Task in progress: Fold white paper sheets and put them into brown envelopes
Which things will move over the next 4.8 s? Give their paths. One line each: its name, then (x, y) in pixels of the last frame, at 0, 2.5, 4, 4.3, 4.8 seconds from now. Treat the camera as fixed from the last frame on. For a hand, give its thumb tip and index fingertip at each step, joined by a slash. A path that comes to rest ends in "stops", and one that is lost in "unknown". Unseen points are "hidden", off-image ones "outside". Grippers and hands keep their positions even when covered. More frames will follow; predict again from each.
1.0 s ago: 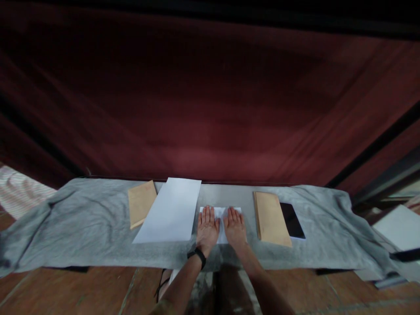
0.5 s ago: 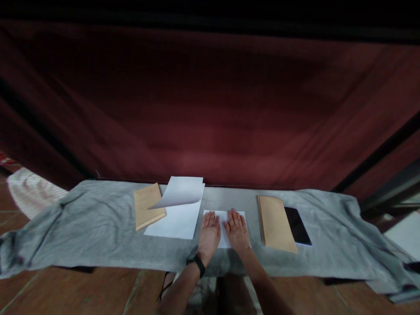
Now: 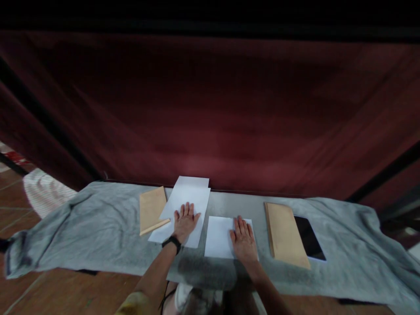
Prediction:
small brown envelope: (154, 210) (165, 215) stops
left hand: (197, 216)/(192, 207) (151, 223)/(147, 220) (226, 237)/(225, 223) (227, 238)/(223, 223) (223, 265)/(221, 246)
right hand: (232, 234)/(235, 221) (211, 251)/(207, 236) (235, 234)/(237, 222) (244, 238)/(249, 226) (237, 268)/(240, 248)

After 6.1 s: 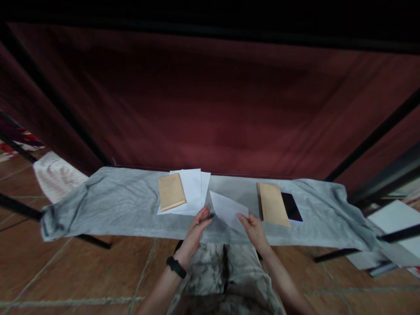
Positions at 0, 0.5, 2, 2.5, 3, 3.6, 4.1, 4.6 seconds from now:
left hand: (209, 218)/(208, 208) (218, 216)/(217, 218) (225, 205)/(220, 196) (233, 203)/(231, 195) (228, 227)/(227, 215) (221, 231)/(218, 217) (234, 229)/(232, 217) (227, 218)/(222, 207)
right hand: (239, 216)/(235, 214) (245, 207)/(245, 201) (232, 224)/(230, 212) (232, 224)/(230, 214) (232, 223)/(230, 212) (239, 228)/(240, 216) (236, 234)/(235, 219) (235, 235)/(235, 220)

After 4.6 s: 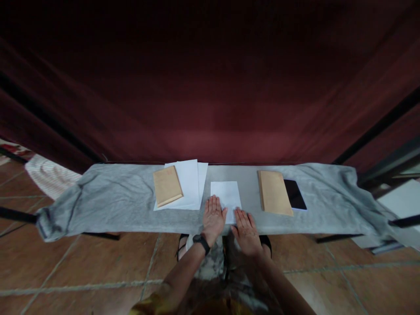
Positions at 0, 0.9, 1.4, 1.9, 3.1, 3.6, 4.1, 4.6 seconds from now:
left hand: (226, 210)/(220, 199) (224, 193)/(221, 185) (221, 227)/(221, 214) (215, 228)/(222, 218) (212, 214)/(212, 205) (212, 210)/(211, 199) (228, 211)/(227, 200) (223, 209)/(222, 198)
right hand: (234, 227)/(235, 213) (235, 227)/(234, 212) (233, 228)/(234, 212) (233, 226)/(233, 213) (243, 213)/(240, 213) (243, 209)/(242, 200) (243, 209)/(243, 201) (230, 206)/(231, 197)

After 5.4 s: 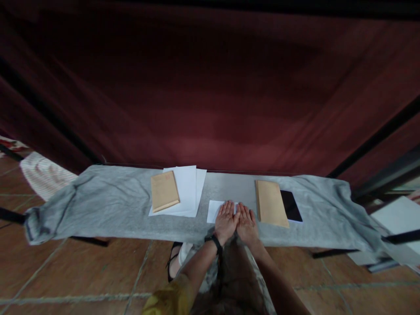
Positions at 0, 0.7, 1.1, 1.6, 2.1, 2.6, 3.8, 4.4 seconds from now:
left hand: (237, 215)/(234, 205) (217, 214)/(214, 203) (223, 216)/(214, 203) (224, 217)/(214, 203) (242, 217)/(241, 209) (228, 214)/(227, 204) (211, 199)/(211, 203) (208, 213)/(207, 197)
right hand: (240, 220)/(237, 207) (224, 222)/(223, 211) (234, 215)/(233, 205) (234, 229)/(233, 215) (236, 231)/(233, 219) (233, 230)/(234, 217) (230, 223)/(225, 217) (238, 220)/(240, 214)

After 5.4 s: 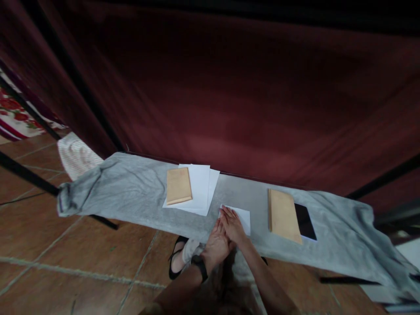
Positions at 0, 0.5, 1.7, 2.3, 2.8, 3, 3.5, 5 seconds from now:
left hand: (235, 242)/(232, 223) (234, 238)/(233, 222) (234, 224)/(225, 207) (232, 224)/(224, 208) (229, 223)/(225, 211) (247, 229)/(244, 216) (230, 222)/(228, 208) (221, 230)/(228, 223)
right hand: (222, 217)/(218, 211) (237, 229)/(234, 217) (241, 234)/(242, 221) (237, 234)/(240, 221) (243, 238)/(247, 223) (246, 239)/(246, 224) (241, 228)/(242, 217) (245, 227)/(247, 215)

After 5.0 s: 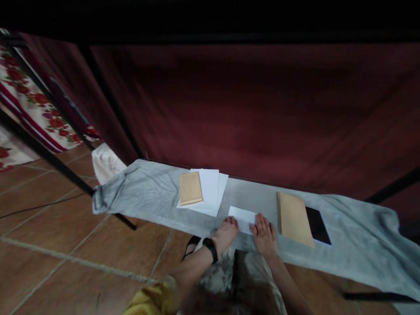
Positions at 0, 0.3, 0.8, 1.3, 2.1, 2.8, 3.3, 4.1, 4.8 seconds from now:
left hand: (231, 230)/(237, 224) (234, 221)/(237, 224) (231, 217)/(236, 206) (244, 231)/(245, 218) (256, 224)/(252, 213) (236, 227)/(233, 214) (229, 227)/(239, 225) (230, 220)/(230, 221) (242, 242)/(247, 227)
right hand: (254, 228)/(256, 216) (257, 232)/(256, 221) (256, 217)/(255, 217) (250, 223)/(248, 212) (255, 238)/(252, 224) (252, 235)/(254, 222) (252, 234)/(253, 222) (258, 227)/(254, 228) (260, 239)/(251, 224)

